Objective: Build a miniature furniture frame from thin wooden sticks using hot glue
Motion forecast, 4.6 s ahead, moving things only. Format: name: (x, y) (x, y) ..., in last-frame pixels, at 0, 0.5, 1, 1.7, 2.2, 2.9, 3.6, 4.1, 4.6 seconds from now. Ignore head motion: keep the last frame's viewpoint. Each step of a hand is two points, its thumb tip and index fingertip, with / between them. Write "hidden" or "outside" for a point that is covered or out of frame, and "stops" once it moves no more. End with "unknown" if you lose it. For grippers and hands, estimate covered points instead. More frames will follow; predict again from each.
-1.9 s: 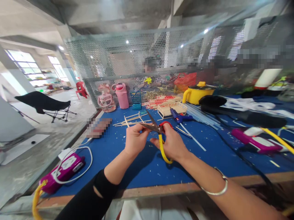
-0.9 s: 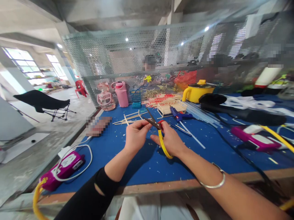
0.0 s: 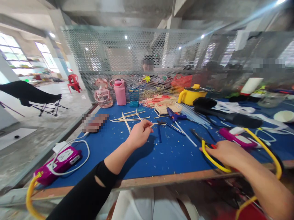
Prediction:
scissors with yellow and red handles: (208, 149) (200, 135) stops
short wooden stick: (151, 126) (154, 132) (159, 122) (159, 117) (158, 124) (148, 125) stops
wooden stick frame: (132, 117) (132, 117) (138, 119) (147, 113) (148, 118) (146, 121) stops
left hand: (149, 128)/(154, 126) (155, 133)/(153, 132) (133, 133)/(130, 126) (137, 119)/(136, 121) (141, 123)/(140, 123) (137, 119)/(140, 125) (142, 124)/(139, 127) (144, 126)/(141, 124) (141, 124)/(139, 125)
right hand: (201, 147)/(218, 157) (159, 131)/(156, 133) (162, 120)/(160, 121) (168, 118)/(166, 116) (167, 123)/(165, 119) (160, 125)/(158, 124) (157, 124)/(155, 125) (157, 123)/(154, 124) (155, 125)/(156, 116)

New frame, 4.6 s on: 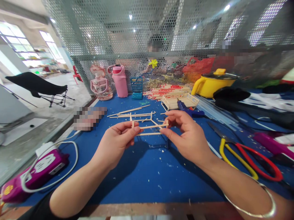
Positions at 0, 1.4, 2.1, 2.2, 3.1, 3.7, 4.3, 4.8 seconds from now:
wooden stick frame: (146, 123) (146, 114) (145, 115) (144, 115) (148, 122) (146, 121) (146, 120) (151, 104)
left hand: (142, 127)/(139, 126) (138, 125)/(134, 118) (141, 129)/(136, 124) (142, 129)/(137, 124) (141, 130)/(138, 122) (142, 129)/(140, 129) (142, 128)/(139, 126) (137, 128)/(131, 115)
right hand: (162, 128)/(164, 115) (162, 131)/(167, 121) (164, 125)/(169, 115) (164, 124)/(169, 116) (163, 124)/(168, 116) (160, 126)/(166, 118) (162, 124)/(166, 116) (170, 132)/(173, 125)

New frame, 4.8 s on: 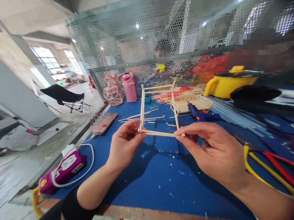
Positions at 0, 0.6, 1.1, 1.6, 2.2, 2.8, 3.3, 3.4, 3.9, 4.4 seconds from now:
short wooden stick: (159, 133) (158, 131) (157, 140) (147, 162) (147, 162) (144, 178) (158, 132) (158, 131) (157, 133) (159, 134)
wooden stick frame: (159, 110) (156, 126) (148, 126) (157, 137) (157, 133) (154, 124) (155, 128) (154, 128) (153, 127) (156, 129)
left hand: (146, 133)/(141, 121) (148, 131)/(145, 129) (149, 148)/(147, 144) (140, 143)/(141, 141) (143, 135)/(141, 131) (143, 127)/(144, 125) (145, 134)/(147, 130) (146, 134)/(147, 129) (149, 133)/(147, 134) (151, 137)/(150, 132)
right hand: (180, 138)/(182, 131) (171, 133)/(175, 120) (170, 135)/(170, 128) (167, 164)/(158, 151) (146, 184)/(152, 168) (163, 165)/(160, 168) (179, 134)/(174, 132) (178, 133)/(174, 133) (174, 133)/(171, 132) (174, 133)/(172, 134)

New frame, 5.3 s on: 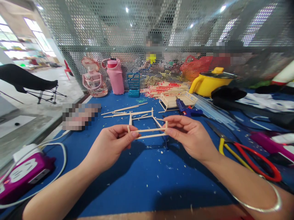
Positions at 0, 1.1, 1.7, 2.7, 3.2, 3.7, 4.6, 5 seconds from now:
short wooden stick: (150, 130) (150, 128) (153, 132) (145, 118) (149, 123) (134, 112) (144, 114) (143, 115)
wooden stick frame: (145, 124) (145, 123) (154, 105) (142, 116) (138, 100) (117, 106) (117, 99) (116, 98)
blue hot glue gun: (185, 109) (185, 109) (185, 109) (185, 109) (186, 110) (210, 87) (189, 117) (189, 117)
left hand: (141, 132)/(138, 134) (140, 131)/(140, 127) (135, 129)/(129, 120) (134, 124)/(132, 125) (135, 134)/(135, 126) (129, 127)/(128, 116) (132, 139)/(140, 128) (132, 139)/(140, 128)
right hand: (164, 129)/(163, 120) (165, 124)/(168, 116) (176, 137)/(173, 131) (191, 111)/(188, 101) (194, 114)/(190, 106) (195, 99)/(193, 98) (181, 127)/(180, 118) (182, 126)/(180, 119)

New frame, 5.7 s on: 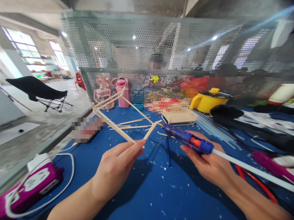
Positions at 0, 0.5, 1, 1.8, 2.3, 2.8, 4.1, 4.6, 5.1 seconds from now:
short wooden stick: (149, 132) (146, 129) (146, 131) (149, 134) (149, 135) (141, 126) (142, 125) stops
wooden stick frame: (127, 116) (124, 111) (130, 108) (135, 111) (135, 111) (129, 122) (138, 126) stops
blue hot glue gun: (188, 138) (200, 140) (209, 144) (199, 127) (193, 127) (219, 127) (193, 136) (198, 136) (202, 133)
left hand: (138, 152)/(145, 143) (133, 149)/(142, 143) (132, 153)/(144, 146) (136, 157)/(147, 150) (135, 156)/(148, 150) (136, 140)/(133, 131) (132, 137)/(130, 127) stops
right hand: (183, 145)/(180, 135) (189, 145)/(188, 134) (199, 146)/(199, 134) (196, 136)/(191, 132) (192, 133)/(185, 127) (204, 134)/(200, 129) (191, 141)/(189, 129) (193, 141)/(192, 130) (196, 139)/(194, 127)

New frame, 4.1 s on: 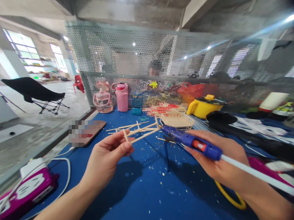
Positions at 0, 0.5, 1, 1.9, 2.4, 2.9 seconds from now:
short wooden stick: (142, 130) (142, 130) (142, 130) (143, 131) (144, 130) (168, 151)
wooden stick frame: (138, 130) (138, 130) (139, 131) (140, 131) (140, 128) (162, 128)
blue hot glue gun: (190, 141) (194, 141) (197, 139) (201, 139) (195, 128) (190, 120)
left hand: (132, 141)/(129, 132) (131, 141)/(129, 132) (131, 142)/(129, 132) (132, 142)/(130, 132) (129, 138)/(132, 134) (145, 145)/(153, 150)
right hand: (189, 146)/(186, 134) (190, 146)/(189, 135) (193, 144)/(191, 133) (195, 144)/(193, 134) unknown

